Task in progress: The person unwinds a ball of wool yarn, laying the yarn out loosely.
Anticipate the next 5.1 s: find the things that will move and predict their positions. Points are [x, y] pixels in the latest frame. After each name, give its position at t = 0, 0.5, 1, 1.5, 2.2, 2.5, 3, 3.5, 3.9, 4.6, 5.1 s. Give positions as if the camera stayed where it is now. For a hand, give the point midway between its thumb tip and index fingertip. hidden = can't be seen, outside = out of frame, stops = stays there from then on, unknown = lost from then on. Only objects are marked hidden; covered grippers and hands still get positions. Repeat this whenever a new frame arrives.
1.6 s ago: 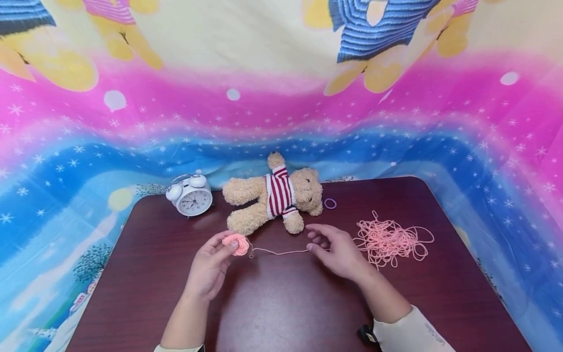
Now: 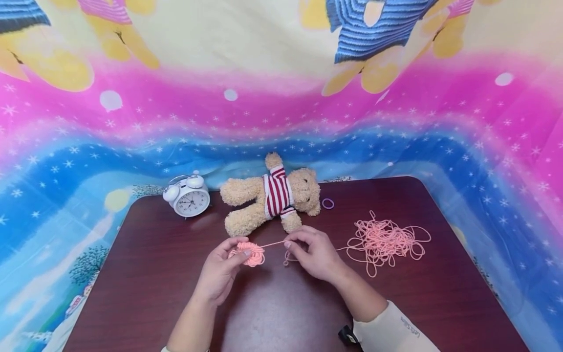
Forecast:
pink yarn ball: [252, 254] [243, 257] [234, 257] [225, 258] [213, 257] [202, 257] [183, 258] [164, 261] [160, 259] [174, 254] [185, 255]
left hand: [245, 246] [237, 248] [228, 248] [219, 249] [207, 247] [196, 248] [176, 248] [157, 250] [150, 250] [163, 249] [179, 246]
right hand: [281, 243] [302, 229] [329, 219] [360, 214] [399, 213] [415, 212] [440, 213] [448, 217] [450, 217] [402, 227] [391, 228]

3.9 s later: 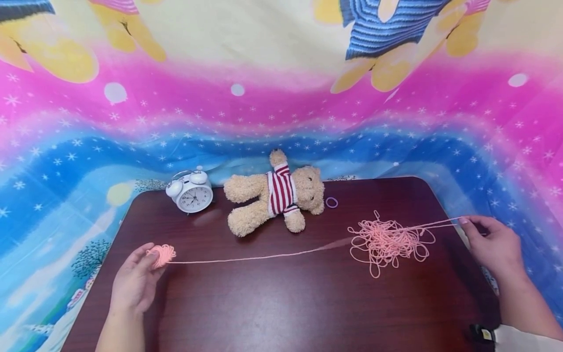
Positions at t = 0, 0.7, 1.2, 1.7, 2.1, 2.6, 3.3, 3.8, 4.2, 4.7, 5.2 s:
pink yarn ball: [163, 255] [177, 251] [188, 252] [206, 244] [220, 242] [244, 244] [264, 246] [260, 246] [255, 252] [244, 249] [239, 241]
left hand: [153, 246] [166, 245] [182, 243] [200, 239] [212, 240] [235, 242] [255, 244] [252, 244] [244, 246] [235, 244] [230, 240]
right hand: [456, 220] [407, 229] [397, 229] [366, 228] [337, 235] [300, 246] [270, 254] [279, 251] [290, 247] [310, 243] [323, 244]

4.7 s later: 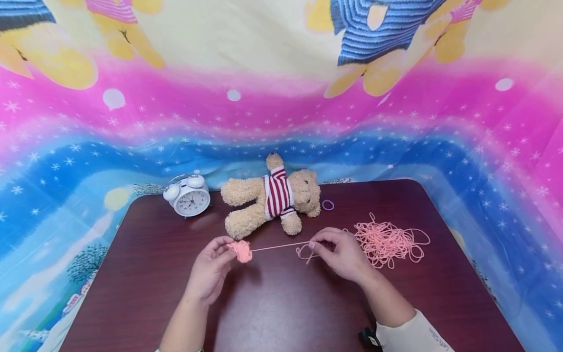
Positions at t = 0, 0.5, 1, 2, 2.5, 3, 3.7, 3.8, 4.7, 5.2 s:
pink yarn ball: [241, 251] [235, 243] [232, 259] [206, 254] [187, 252] [155, 255] [131, 258] [136, 257] [182, 246] [209, 242]
left hand: [231, 246] [227, 243] [222, 246] [194, 242] [174, 241] [141, 245] [116, 249] [120, 249] [167, 238] [196, 234]
right hand: [305, 244] [319, 245] [332, 235] [387, 226] [412, 225] [437, 225] [453, 228] [447, 229] [385, 232] [368, 233]

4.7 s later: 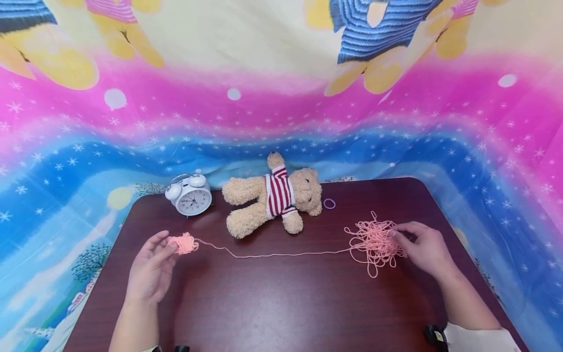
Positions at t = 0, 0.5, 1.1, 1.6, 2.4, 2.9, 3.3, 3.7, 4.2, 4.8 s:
pink yarn ball: [184, 244] [211, 241] [240, 244] [261, 246] [274, 247] [271, 247] [268, 246] [260, 244] [258, 244] [243, 246]
left hand: [169, 237] [197, 233] [227, 236] [249, 237] [261, 237] [258, 237] [255, 236] [249, 235] [246, 235] [233, 237]
right hand: [387, 231] [370, 232] [343, 230] [306, 242] [278, 251] [273, 252] [272, 253] [272, 250] [270, 248] [298, 243]

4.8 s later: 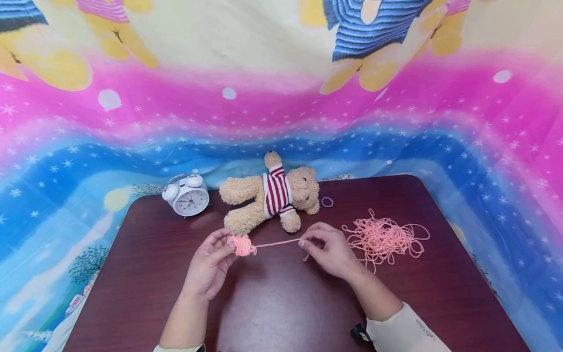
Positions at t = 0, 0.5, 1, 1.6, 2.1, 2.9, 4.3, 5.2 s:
pink yarn ball: [241, 245] [233, 245] [224, 242] [209, 241] [199, 248] [173, 244] [207, 245] [247, 240]
left hand: [230, 237] [219, 237] [210, 236] [194, 235] [185, 237] [158, 239] [196, 236] [240, 239]
right hand: [296, 242] [317, 238] [345, 232] [385, 225] [406, 221] [437, 217] [369, 224] [290, 242]

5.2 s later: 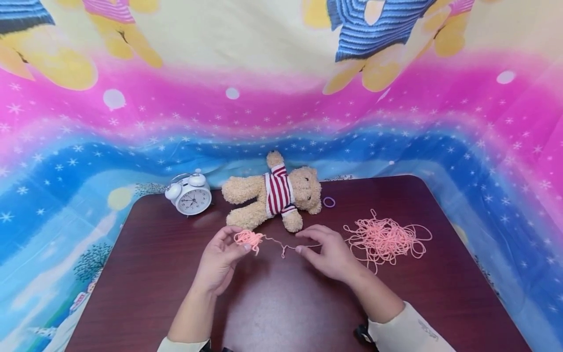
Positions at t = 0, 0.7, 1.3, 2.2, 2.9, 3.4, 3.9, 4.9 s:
pink yarn ball: [249, 240] [260, 241] [250, 238] [238, 244] [225, 248] [210, 245] [191, 248] [171, 249]
left hand: [243, 239] [254, 240] [244, 237] [228, 238] [217, 239] [202, 237] [185, 237] [154, 240]
right hand: [292, 241] [272, 240] [297, 235] [332, 235] [376, 224] [408, 220] [433, 217] [454, 216]

